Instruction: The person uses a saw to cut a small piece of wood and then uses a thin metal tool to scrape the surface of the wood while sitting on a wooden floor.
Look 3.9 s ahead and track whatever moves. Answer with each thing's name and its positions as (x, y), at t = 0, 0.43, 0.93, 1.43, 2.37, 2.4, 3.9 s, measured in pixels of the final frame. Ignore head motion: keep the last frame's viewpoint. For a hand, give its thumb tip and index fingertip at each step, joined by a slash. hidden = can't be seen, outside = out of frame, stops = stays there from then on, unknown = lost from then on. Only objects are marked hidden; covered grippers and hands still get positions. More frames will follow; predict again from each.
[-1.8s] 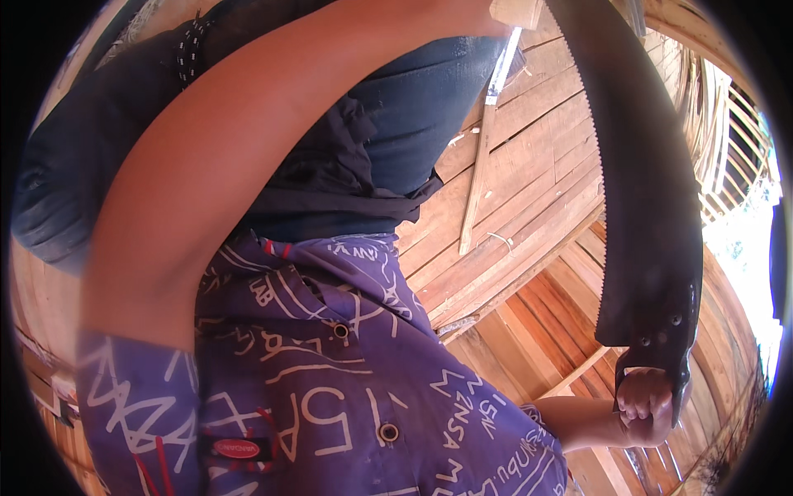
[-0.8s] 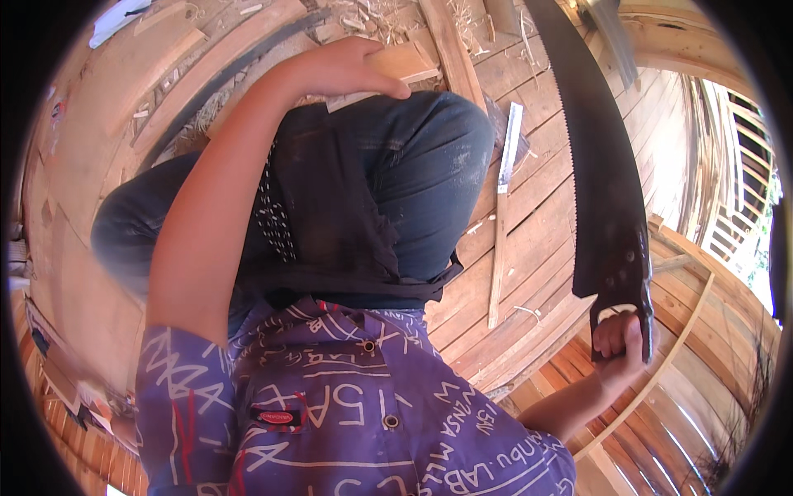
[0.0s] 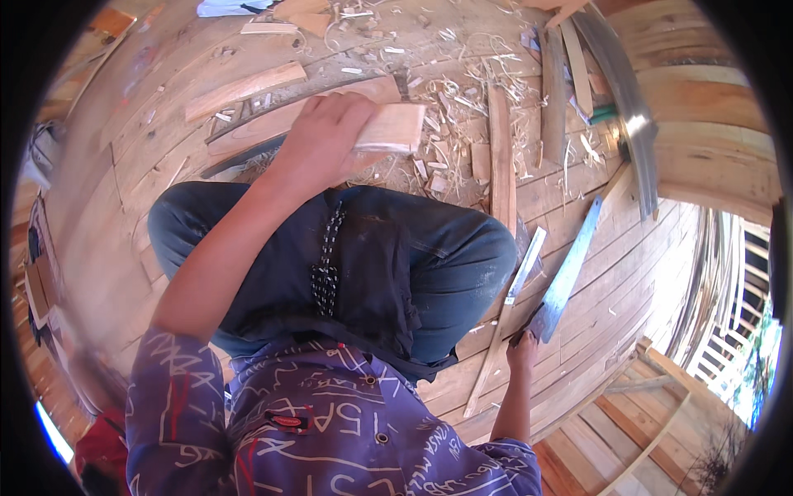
narrow saw with long wooden handle: (503, 316) (503, 316) (508, 320) (503, 288) (384, 156) (382, 157) (394, 146)
small pale wood block: (384, 128) (354, 121) (349, 122) (333, 107) (335, 99) stops
left hand: (360, 139)/(373, 109) (359, 139)/(365, 117) (348, 133)/(356, 120) (325, 122)/(326, 101) (324, 113)/(323, 97) stops
right hand: (516, 339)/(523, 334) (490, 351)/(507, 345) (484, 358)/(501, 353) (487, 327)/(497, 323) (408, 218)/(419, 195) (407, 219)/(418, 196) (432, 213)/(447, 201)

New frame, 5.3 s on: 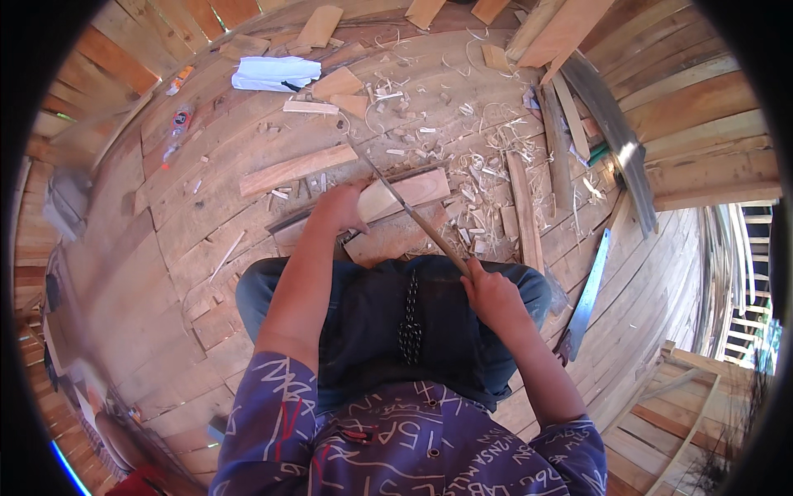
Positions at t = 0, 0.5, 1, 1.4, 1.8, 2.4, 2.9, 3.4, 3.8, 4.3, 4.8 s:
narrow saw with long wooden handle: (436, 238) (434, 241) (444, 264) (441, 261) (425, 264) (444, 258) (443, 253) (454, 258) (466, 261) (479, 252) (471, 253)
small pale wood block: (375, 201) (379, 201) (388, 224) (381, 206) (358, 210) (370, 209) (373, 211) (388, 209) (400, 212) (394, 213) (392, 215)
reddish plank with dark edges: (403, 193) (402, 193) (408, 232) (377, 230) stops
left hand: (364, 229)/(363, 187) (370, 230)/(363, 186) (376, 254)/(377, 207) (377, 221)/(370, 199) (356, 223)/(348, 206) (365, 222)/(357, 206) (370, 226)/(364, 208) (383, 225)/(376, 211) (388, 219)/(389, 214) (394, 235)/(371, 204) (383, 239)/(372, 228)
right hand: (465, 278)/(475, 269) (460, 283)/(470, 277) (473, 309)/(482, 305) (467, 306)/(476, 303) (455, 303)/(466, 301) (477, 293)/(488, 288) (483, 294)/(493, 289) (491, 298)/(503, 297) (500, 295)/(512, 295) (510, 295)/(522, 295) (504, 295)/(516, 296)

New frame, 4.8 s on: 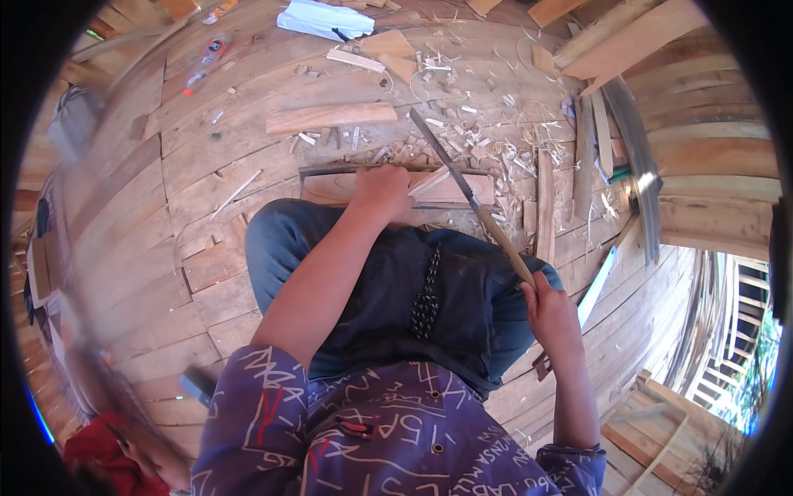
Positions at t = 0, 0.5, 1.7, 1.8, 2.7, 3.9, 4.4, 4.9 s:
narrow saw with long wooden handle: (499, 236) (501, 234) (499, 238) (498, 236) (495, 238) (463, 234) (476, 227) (464, 237)
small pale wood block: (424, 184) (430, 173) (433, 179) (432, 179) (430, 180) (394, 183) (400, 166) (387, 186)
left hand: (411, 205)/(400, 192) (412, 187)/(409, 182) (410, 193)/(411, 192) (410, 189)/(412, 186) (409, 196)/(410, 192) (371, 200)/(372, 196) (376, 189)/(375, 189) (366, 207)/(366, 199)
right hand: (525, 283)/(535, 287) (524, 282)/(532, 286) (522, 282)/(531, 284) (524, 280)/(533, 283) (519, 282)/(528, 284) (494, 275)/(506, 276) (502, 275)/(513, 276) (495, 276)/(507, 277)

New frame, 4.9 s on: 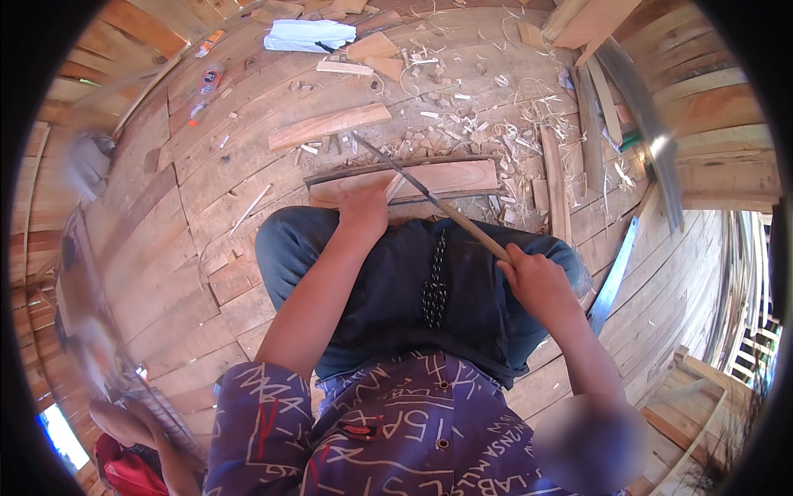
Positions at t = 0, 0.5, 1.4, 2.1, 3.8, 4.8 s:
narrow saw with long wooden handle: (468, 226) (469, 224) (477, 206) (478, 220) (479, 225) (493, 263)
small pale wood block: (393, 186) (397, 186) (396, 162) (398, 181) (401, 190) (403, 184)
left hand: (374, 209)/(374, 202) (378, 209)/(379, 201) (377, 187)/(376, 180) (391, 207)/(374, 178) (391, 208)/(377, 194) (409, 203)/(398, 179)
right hand: (504, 262)/(517, 261) (503, 260)/(517, 258) (508, 250)/(522, 251) (510, 252)/(525, 256) (510, 258)/(525, 259) (512, 316)/(521, 310)

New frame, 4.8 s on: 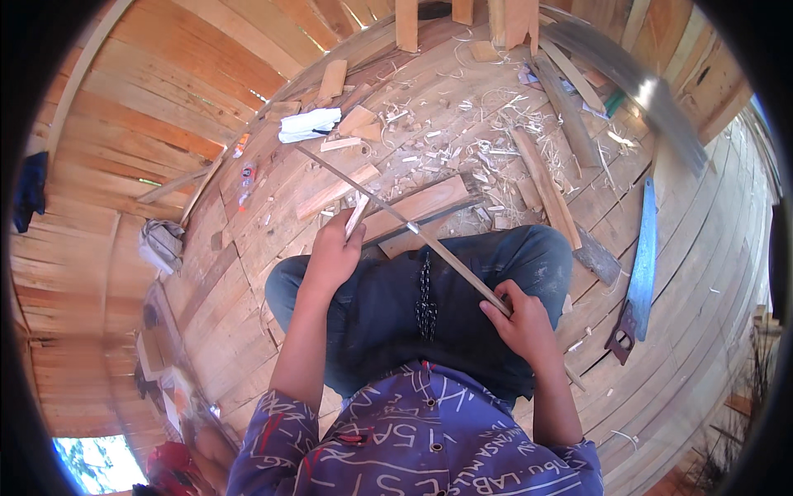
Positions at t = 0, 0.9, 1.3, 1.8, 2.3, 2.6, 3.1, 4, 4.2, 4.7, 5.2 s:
narrow saw with long wooden handle: (451, 259) (483, 238) (484, 228) (563, 188) (583, 275) (590, 261) (592, 263) (584, 260) (591, 222) (495, 256) (507, 260)
small pale wood block: (356, 216) (392, 180) (402, 194) (398, 186) (393, 187) (389, 184) (390, 187) (388, 191) (402, 195) (430, 197) (436, 183)
left hand: (361, 228)/(355, 214) (389, 204)/(371, 183) (391, 214)/(389, 198) (392, 207)/(381, 190) (400, 205)/(375, 181) (394, 202)/(370, 181) (396, 201)/(369, 185) (389, 211)/(371, 181) (404, 214)/(385, 188) (439, 214)/(420, 185) (438, 204)/(423, 177)
right hand: (483, 305)/(499, 299) (512, 286)/(526, 291) (513, 261)/(530, 259) (578, 237)/(591, 242) (578, 282)/(585, 288) (576, 292)/(587, 292) (576, 294)/(590, 295) (576, 300)/(583, 299) (581, 275)/(589, 262) (515, 312)/(520, 295) (526, 323)/(533, 300)

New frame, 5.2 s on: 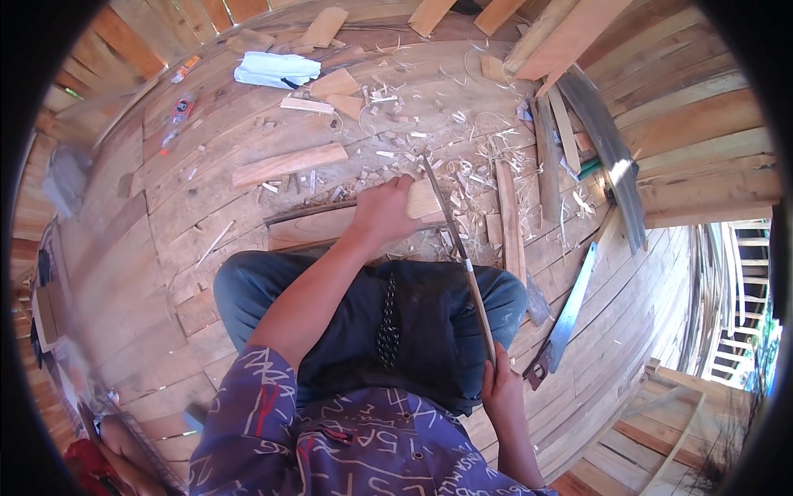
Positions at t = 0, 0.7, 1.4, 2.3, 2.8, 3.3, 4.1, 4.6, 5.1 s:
narrow saw with long wooden handle: (477, 301) (526, 363) (528, 368) (530, 378) (536, 380) (536, 375) (535, 344) (543, 358) (539, 370)
small pale wood block: (420, 198) (517, 283) (516, 288) (515, 287) (518, 292) (521, 307) (518, 297) (519, 300) (520, 308)
left hand: (415, 221)/(407, 186) (495, 289)/(504, 267) (489, 295)/(497, 272) (491, 294)/(492, 276) (492, 295)/(495, 273) (497, 300)/(504, 281) (491, 292)/(498, 276) (486, 297)/(496, 279) (501, 290)/(502, 282)
right hand: (487, 363)/(495, 344) (511, 418)/(521, 404) (508, 427)/(513, 415) (510, 436)/(512, 422) (509, 441)/(513, 427) (513, 431)/(515, 418) (527, 350)/(518, 350) (534, 367)/(530, 368) (528, 382)/(532, 376)

